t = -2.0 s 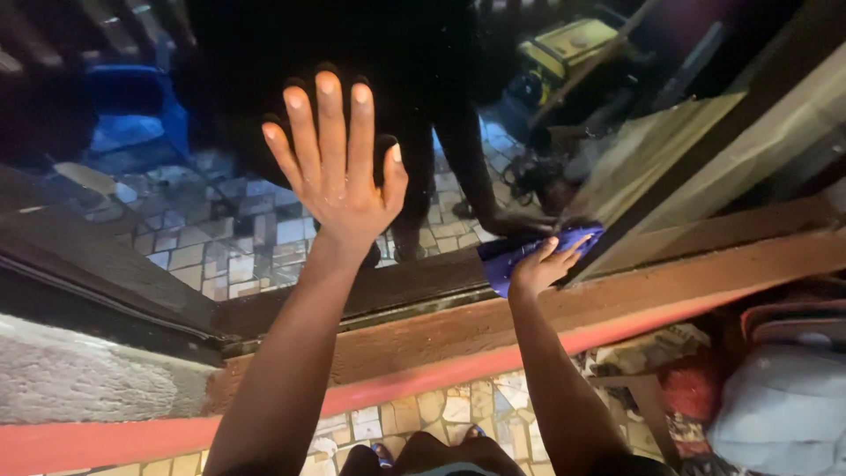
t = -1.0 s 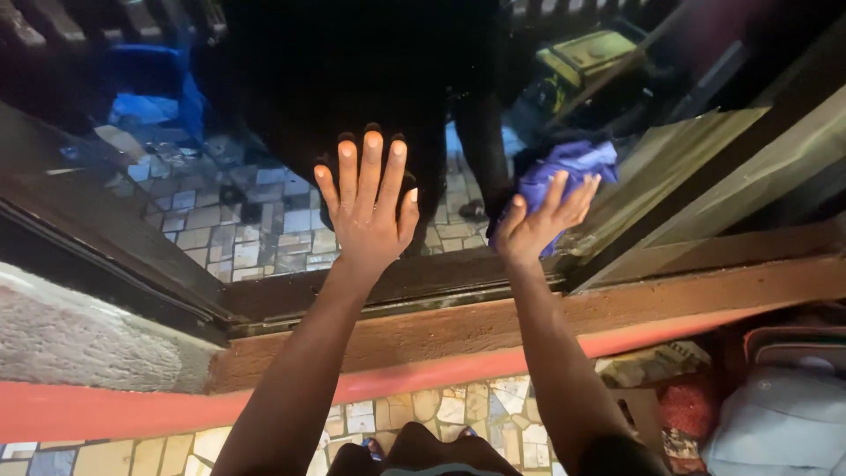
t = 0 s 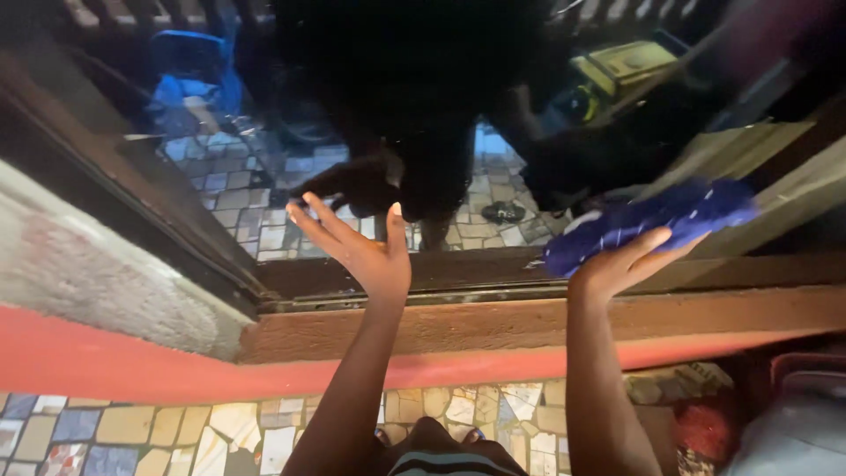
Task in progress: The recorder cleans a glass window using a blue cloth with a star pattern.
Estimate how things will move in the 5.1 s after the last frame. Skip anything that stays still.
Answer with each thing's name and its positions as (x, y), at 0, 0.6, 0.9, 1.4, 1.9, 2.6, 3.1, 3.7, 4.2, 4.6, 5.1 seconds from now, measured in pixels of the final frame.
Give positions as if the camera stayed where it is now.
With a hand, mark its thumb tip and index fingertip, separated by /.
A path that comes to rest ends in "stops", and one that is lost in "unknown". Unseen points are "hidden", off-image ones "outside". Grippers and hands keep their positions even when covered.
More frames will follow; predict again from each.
blue star-patterned cloth: (650, 225) (484, 143) (495, 158) (531, 138) (401, 194) (560, 149) (398, 204) (580, 160) (413, 188) (508, 184) (516, 160)
left hand: (398, 207)/(313, 190) (358, 212)/(298, 188) (351, 211)/(285, 191) (369, 216)/(298, 193) (349, 224)/(309, 194) (350, 219)/(299, 191) (350, 222)/(306, 190) (376, 214)/(316, 185) (357, 222)/(323, 182) (344, 222)/(316, 182) (350, 224)/(317, 182)
right hand: (666, 232)/(707, 222) (438, 171)/(463, 130) (478, 180)/(473, 163) (496, 167)/(565, 135) (415, 211)/(388, 200) (514, 171)/(574, 155) (407, 225)/(383, 211) (542, 189)/(591, 170) (415, 214)/(404, 196) (506, 198)/(497, 186) (461, 186)/(520, 165)

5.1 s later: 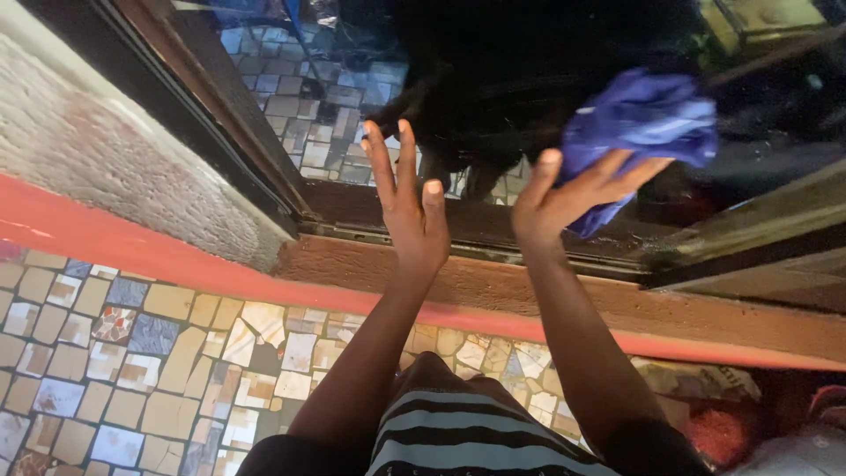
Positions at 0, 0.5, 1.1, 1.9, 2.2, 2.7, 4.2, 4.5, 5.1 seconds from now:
blue star-patterned cloth: (637, 135) (497, 156) (673, 120) (597, 144) (685, 120) (556, 111) (550, 155) (530, 151) (535, 130)
left hand: (433, 177)/(403, 122) (419, 177)/(398, 120) (419, 173)/(397, 119) (400, 168)/(383, 122) (415, 172)/(384, 119) (422, 178)/(397, 122) (497, 214)/(499, 180) (537, 202)/(522, 169) (544, 149)/(567, 113)
right hand: (558, 155)/(641, 143) (494, 175)/(473, 163) (592, 148)/(680, 137) (587, 162)/(589, 142) (619, 160)/(695, 128) (507, 151)/(563, 123) (517, 223)/(560, 167) (566, 232)/(554, 186) (589, 144)/(654, 89)

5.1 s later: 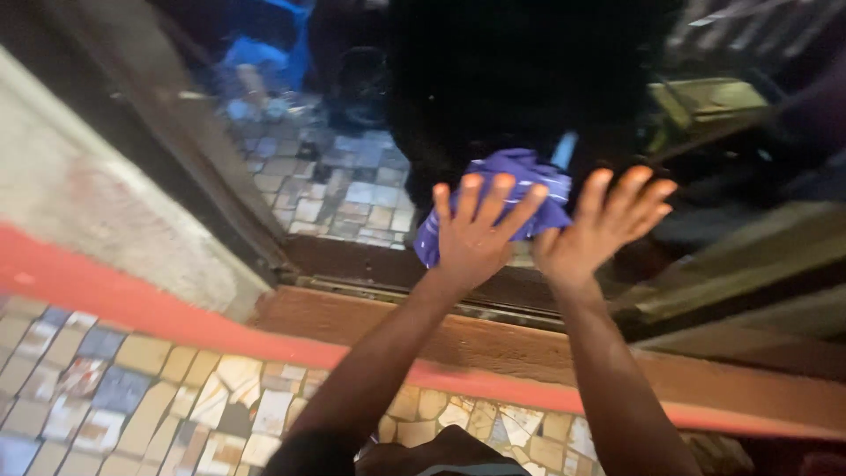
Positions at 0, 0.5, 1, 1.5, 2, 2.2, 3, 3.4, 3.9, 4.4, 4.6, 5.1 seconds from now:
blue star-patterned cloth: (500, 198) (371, 203) (367, 199) (305, 187) (276, 200) (277, 192) (249, 208) (295, 238) (271, 223) (246, 225) (267, 219) (309, 207)
left hand: (509, 215)/(527, 187) (415, 213)/(365, 182) (386, 208)/(388, 177) (331, 196)/(330, 165) (289, 201)/(242, 174) (310, 201)/(280, 162) (290, 203)/(230, 173) (252, 221)/(214, 221) (300, 212)/(245, 196) (254, 229)/(205, 210) (294, 234)/(252, 198) (348, 244)/(297, 201)
right hand: (549, 216)/(606, 171) (575, 222)/(631, 189) (578, 219)/(645, 185) (545, 211)/(620, 182) (544, 214)/(620, 188) (542, 216)/(616, 188) (531, 207)/(595, 177) (540, 200)/(608, 175) (529, 200)/(600, 169) (522, 191)/(590, 160) (517, 207)/(588, 178) (537, 216)/(612, 187)

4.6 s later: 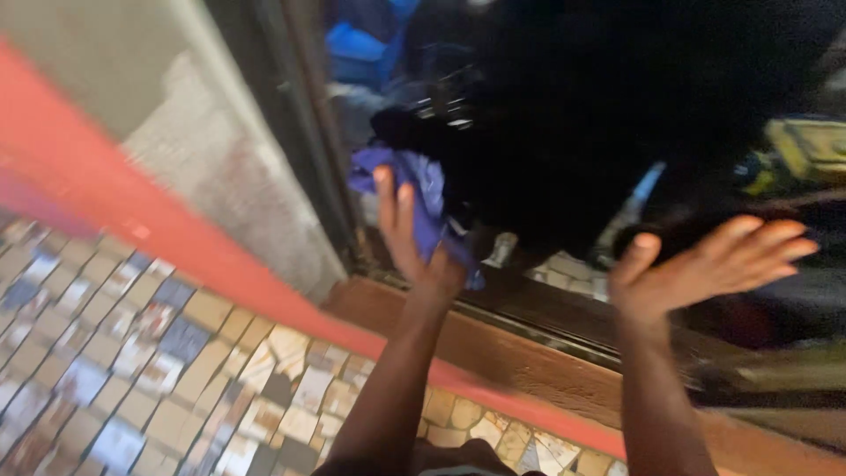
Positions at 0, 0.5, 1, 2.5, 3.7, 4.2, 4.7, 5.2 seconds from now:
blue star-patterned cloth: (414, 201) (463, 197) (443, 235) (505, 359) (513, 453) (533, 462) outside outside
left hand: (436, 221)/(404, 179) (489, 242)/(454, 190) (439, 209)/(382, 207) (469, 305)/(484, 305) (520, 452)/(504, 413) (451, 392)/(445, 405) (370, 340)/(370, 360) (403, 430)/(401, 410)
right hand: (654, 238)/(755, 223) (679, 251)/(788, 238) (685, 251)/(795, 234) (561, 347)/(546, 335) (562, 449)/(536, 436) outside outside outside

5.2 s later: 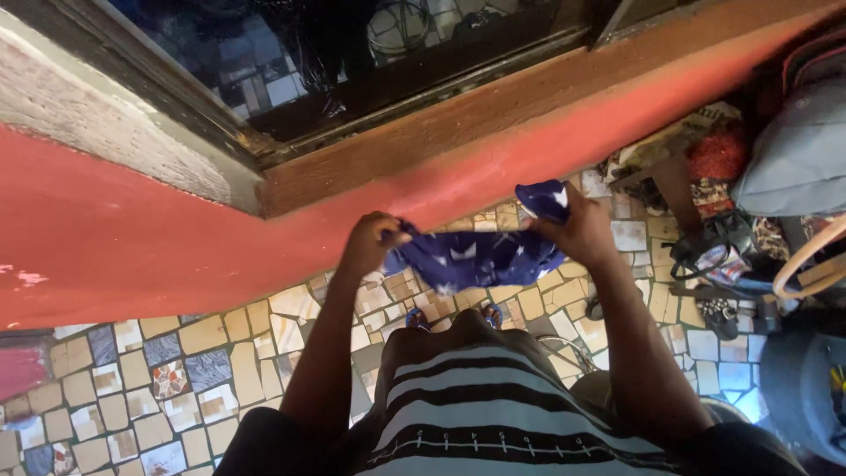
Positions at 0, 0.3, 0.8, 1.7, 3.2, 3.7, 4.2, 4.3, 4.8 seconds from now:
blue star-patterned cloth: (478, 254) (483, 233) (485, 225) (437, 229) (460, 221) (452, 246) (452, 244) (457, 231) (457, 253)
left hand: (409, 240)/(397, 232) (438, 253)/(428, 199) (471, 200)/(473, 190) (351, 207)/(354, 209) (376, 238)/(372, 224) (330, 220)/(340, 209) (327, 220)/(345, 213) (354, 233)/(355, 239) (358, 230)/(347, 240)
right hand: (534, 212)/(553, 188) (510, 208)/(508, 193) (490, 252)/(498, 217) (528, 231)/(525, 221) (547, 218)/(551, 190) (590, 191)/(565, 196) (586, 206)/(569, 203) (558, 224)/(564, 223) (544, 216)/(538, 217)

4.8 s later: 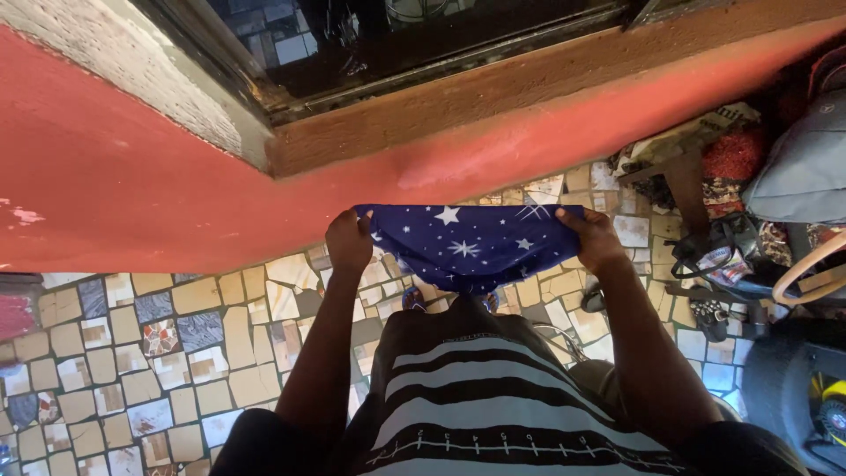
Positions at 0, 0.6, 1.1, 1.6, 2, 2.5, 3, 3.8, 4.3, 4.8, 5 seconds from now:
blue star-patterned cloth: (469, 243) (466, 223) (466, 233) (466, 233) (467, 249) (462, 241) (461, 250) (465, 238) (472, 223) (475, 252) (475, 249)
left hand: (370, 212)/(358, 222) (350, 194)/(355, 203) (355, 199)/(360, 197) (370, 217)/(354, 192) (374, 220)/(367, 206) (370, 233)/(369, 205) (370, 235)/(369, 207) (367, 221)/(364, 213) (336, 191)/(351, 191) (344, 217)/(350, 200) (344, 212)/(353, 204)
right hand: (561, 213)/(554, 214) (572, 210)/(566, 212) (577, 210)/(573, 210) (574, 216)/(574, 211) (570, 221)/(567, 222) (560, 223)/(562, 222) (561, 224)/(561, 223) (565, 231)/(571, 219) (574, 216)/(571, 208) (594, 230)/(583, 220) (598, 224)/(588, 216)

